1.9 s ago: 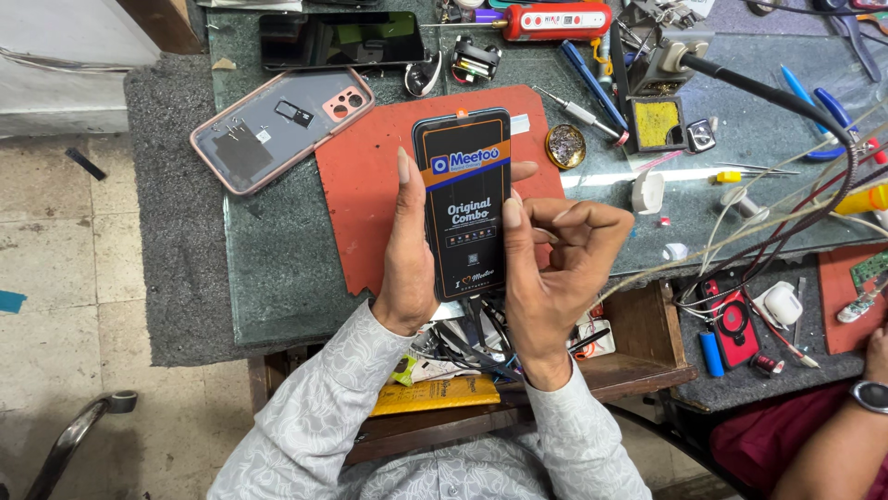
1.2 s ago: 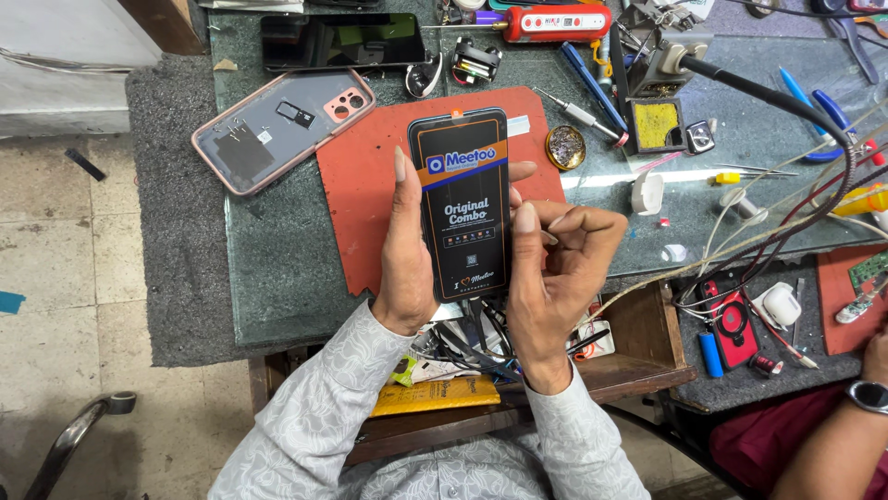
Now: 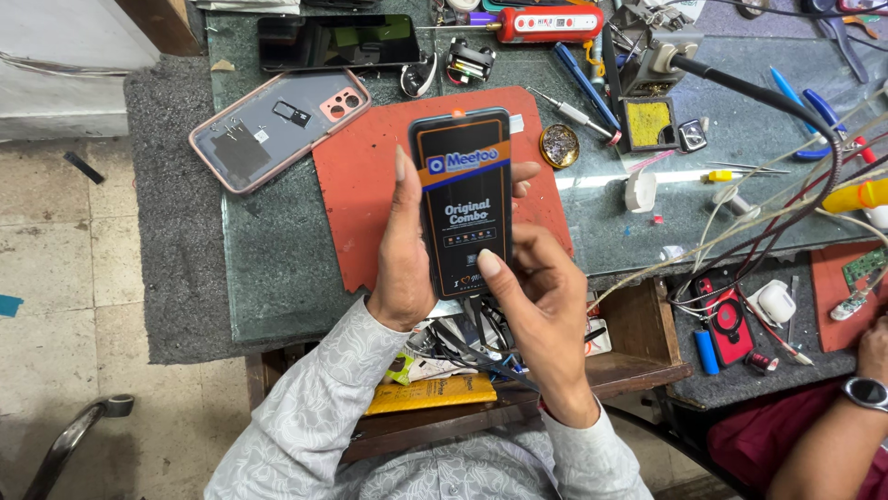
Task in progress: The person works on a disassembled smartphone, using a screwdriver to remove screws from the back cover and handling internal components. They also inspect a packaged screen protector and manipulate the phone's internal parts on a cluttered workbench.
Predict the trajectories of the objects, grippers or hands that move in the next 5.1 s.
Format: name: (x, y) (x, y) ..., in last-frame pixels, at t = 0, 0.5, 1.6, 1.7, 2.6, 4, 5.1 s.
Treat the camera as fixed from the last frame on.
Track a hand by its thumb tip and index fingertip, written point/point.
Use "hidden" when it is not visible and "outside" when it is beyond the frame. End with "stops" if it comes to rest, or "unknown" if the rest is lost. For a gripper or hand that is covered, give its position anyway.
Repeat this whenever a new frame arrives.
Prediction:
smartphone with open back: (465, 203) (466, 211) (464, 236) stops
pink case with grey back cover: (280, 129) (280, 129) (297, 126) (304, 117) (309, 113) (301, 114) (301, 114)
black phone display panel: (339, 42) (339, 42) (354, 39) (359, 34) (366, 30) stops
left hand: (388, 160)/(502, 152) (296, 146)/(285, 100) (309, 181)/(242, 80) (316, 168)/(253, 69) (382, 145)/(384, 110) (422, 134)/(451, 57) (16, 292)/(27, 271)
right hand: (485, 260)/(487, 239) (540, 229)/(527, 209) (489, 274)/(495, 242) (488, 274)/(495, 242) (496, 267)/(498, 240) (495, 271)/(501, 243) (514, 261)/(520, 246)

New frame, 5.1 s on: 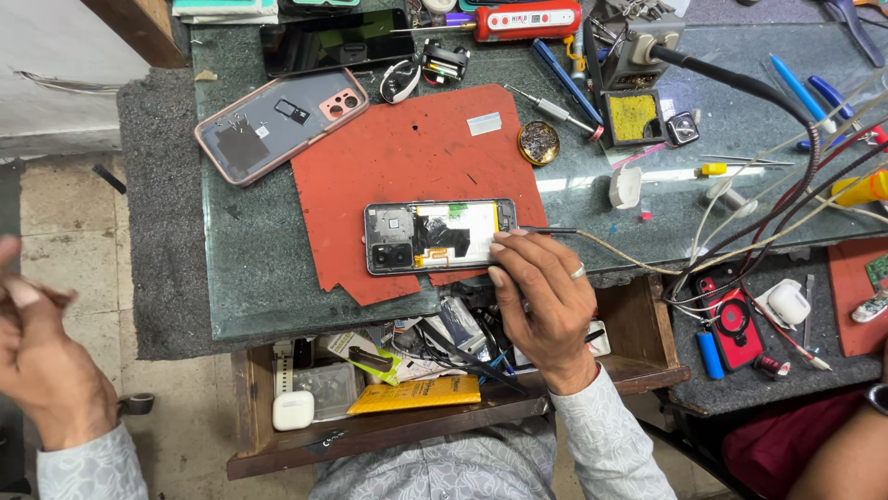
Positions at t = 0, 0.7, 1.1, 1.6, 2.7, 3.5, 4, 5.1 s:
charging cable with black plug: (554, 231) (553, 232) (555, 231) (555, 232) (549, 231) (539, 248) (549, 247) (538, 257)
left hand: (31, 295)/(40, 276) (160, 350)/(138, 294) (155, 361)/(134, 297) (166, 366)/(142, 312) (162, 358)/(119, 306) (296, 375)/(252, 347) (282, 362)/(250, 338) (416, 279)/(384, 211)
right hand: (490, 263)/(495, 248) (516, 252)/(519, 239) (516, 253)/(519, 241) (516, 253)/(518, 241) (528, 250)/(530, 244) (540, 243)/(541, 239) (537, 255)/(537, 240) (550, 216)/(551, 192)

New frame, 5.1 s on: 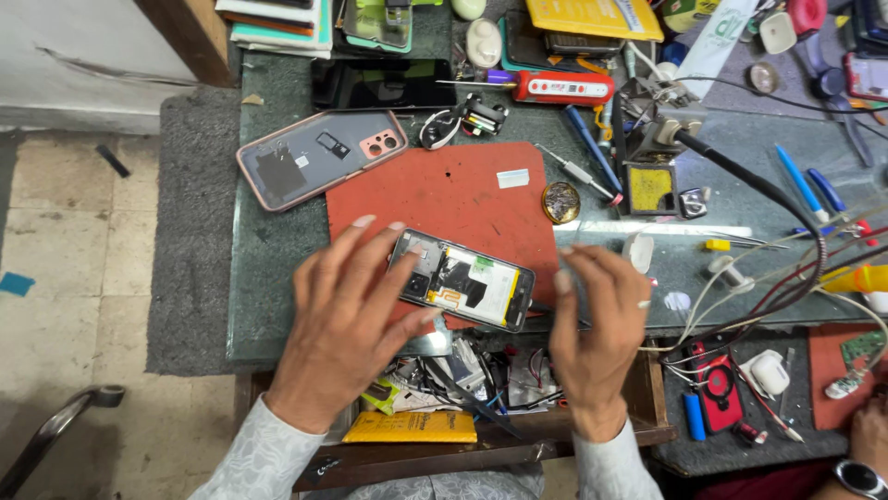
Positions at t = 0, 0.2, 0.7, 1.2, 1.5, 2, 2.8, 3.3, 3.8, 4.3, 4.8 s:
pink case with grey back cover: (322, 156) (322, 156) (322, 156) (322, 156) (322, 156) (322, 156) (313, 151) (314, 173) (333, 208) (391, 178) (406, 181)
silver screwdriver with red cap: (579, 172) (579, 172) (599, 181) (548, 277) (532, 299) (574, 314) (611, 318) (605, 325) (599, 327) (595, 328) (527, 230)
black phone display panel: (383, 85) (383, 85) (383, 85) (383, 85) (383, 85) (383, 85) (383, 85) (365, 99) (371, 114) stops
left hand: (435, 322)/(412, 253) (444, 327)/(425, 261) (434, 302)/(405, 243) (435, 294)/(420, 247) (459, 293)/(463, 256) (511, 279)/(502, 276) (328, 203)/(317, 178) (313, 224)/(313, 209) (325, 258)/(329, 243) (381, 225)/(384, 212) (349, 189)/(343, 177)
right hand: (567, 275)/(570, 254) (607, 219)/(607, 202) (608, 194)/(613, 182) (588, 293)/(584, 280) (571, 315)/(566, 302) (585, 326)/(579, 305) (640, 315)/(617, 310) (631, 322)/(611, 316) (625, 325)/(605, 317) (622, 327)/(601, 318) (514, 239)/(518, 219)

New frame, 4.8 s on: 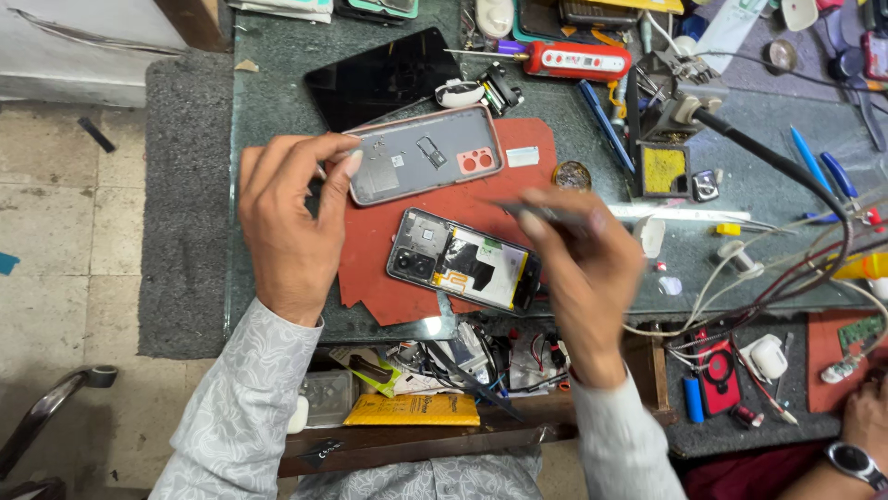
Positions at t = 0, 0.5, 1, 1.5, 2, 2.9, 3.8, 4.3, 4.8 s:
silver screwdriver with red cap: (545, 212) (449, 144) (459, 148) (458, 171) (460, 172) (441, 185) (473, 211) stops
left hand: (358, 161)/(352, 148) (360, 164)/(352, 149) (368, 170)/(357, 149) (394, 191)/(380, 169) (389, 189)/(380, 175) (398, 199)/(388, 183) (408, 202)/(387, 196) (406, 201)/(387, 197) unknown
right hand: (533, 221)/(538, 200) (440, 159)/(439, 137) (450, 160)/(450, 138) (453, 183)/(457, 157) (454, 184)/(458, 159) (431, 197)/(432, 176) (473, 221)/(485, 159) (466, 223)/(475, 164) (465, 224)/(471, 169)

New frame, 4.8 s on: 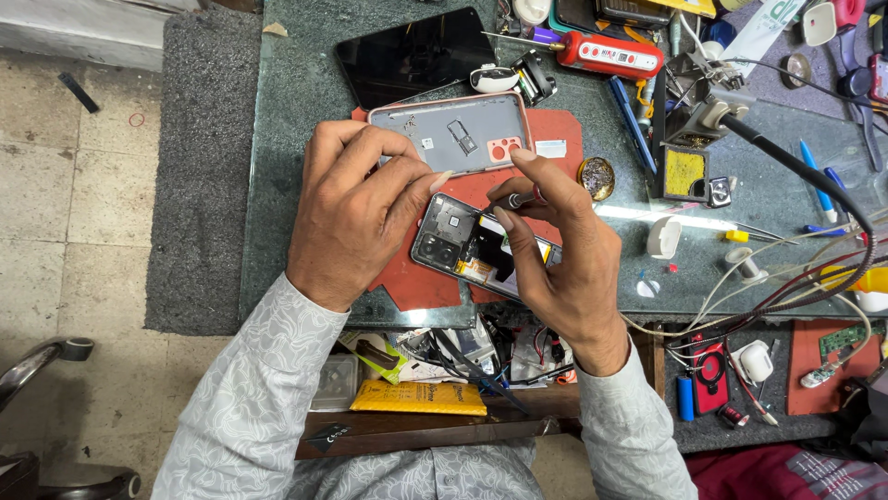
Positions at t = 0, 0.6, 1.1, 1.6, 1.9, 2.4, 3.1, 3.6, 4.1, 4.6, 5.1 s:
silver screwdriver with red cap: (512, 201) (511, 202) (511, 202) (509, 210) (508, 207) (504, 197) (504, 206) (501, 202) (494, 209) (482, 134) (492, 155)
right hand: (503, 211)/(525, 154) (504, 211)/(528, 154) (503, 211)/(525, 155) (507, 203)/(520, 168) (506, 202)/(511, 164) (506, 194)/(510, 160) (508, 194)/(510, 159) (504, 209)/(496, 164) (485, 215)/(498, 172) (468, 141)/(507, 105) (472, 161)/(526, 132)

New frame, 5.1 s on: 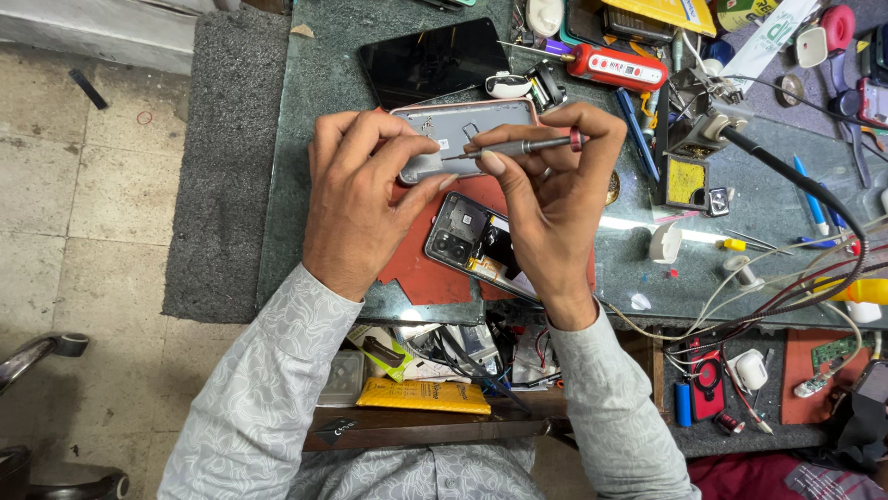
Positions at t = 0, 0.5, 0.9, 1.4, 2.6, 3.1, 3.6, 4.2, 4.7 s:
silver screwdriver with red cap: (512, 149) (514, 157) (506, 167) (530, 167) (500, 170) (491, 177) (494, 171) (500, 171) (487, 183)
left hand: (448, 185)/(431, 153) (445, 178)/(438, 163) (445, 179)/(439, 164) (458, 169)/(444, 128) (442, 154)/(436, 137) unknown
right hand: (492, 154)/(546, 127) (495, 164)/(550, 141) (489, 174)/(535, 152) (507, 172)/(560, 125) (493, 185)/(509, 121) (485, 170)/(488, 134) (482, 175)/(496, 123) (488, 178)/(502, 132) (492, 176)/(486, 138)

